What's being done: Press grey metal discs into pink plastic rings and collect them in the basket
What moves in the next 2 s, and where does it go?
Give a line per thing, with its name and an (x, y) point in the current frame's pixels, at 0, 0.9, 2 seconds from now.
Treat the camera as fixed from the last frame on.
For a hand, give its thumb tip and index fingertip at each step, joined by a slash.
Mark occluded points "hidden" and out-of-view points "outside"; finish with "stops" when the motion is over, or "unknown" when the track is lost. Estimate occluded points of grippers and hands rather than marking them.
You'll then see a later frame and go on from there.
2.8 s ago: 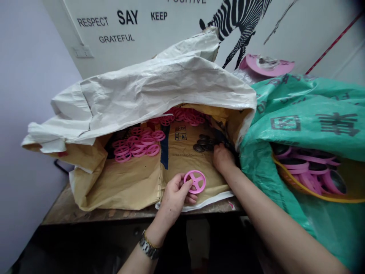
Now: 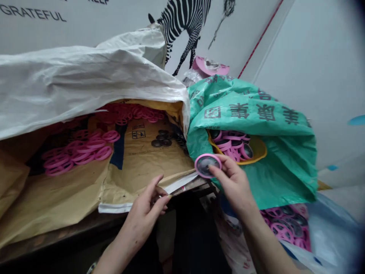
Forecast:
pink plastic ring: (208, 165) (240, 152) hidden
grey metal disc: (207, 166) (240, 152) hidden
yellow plastic basket: (238, 149) (238, 149) (303, 199)
left hand: (167, 194)/(164, 176) (171, 196)/(169, 187) (211, 213)/(203, 202)
right hand: (209, 166)/(209, 159) (260, 155)/(261, 151) (351, 235)/(337, 216)

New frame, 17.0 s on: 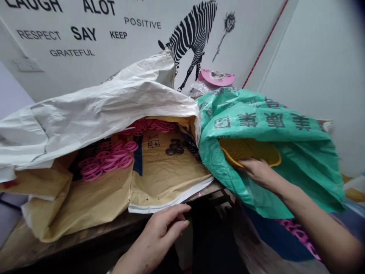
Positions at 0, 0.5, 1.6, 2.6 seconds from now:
yellow plastic basket: (250, 153) (250, 155) (248, 155) (258, 152)
left hand: (185, 221)/(192, 210) (174, 188)/(179, 182) (193, 145)/(189, 144) (194, 150)/(194, 149)
right hand: (239, 165)/(233, 167) (241, 170)/(237, 160) (239, 178)/(238, 164) (264, 162)/(252, 162)

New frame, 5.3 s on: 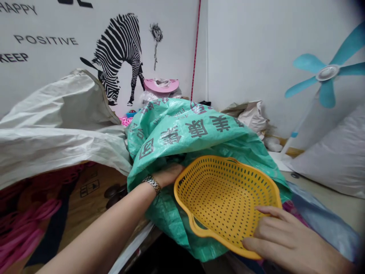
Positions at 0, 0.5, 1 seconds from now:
yellow plastic basket: (227, 202) (238, 210) (201, 181)
right hand: (258, 251)/(241, 249) (283, 271)/(255, 256) (231, 182)/(217, 183)

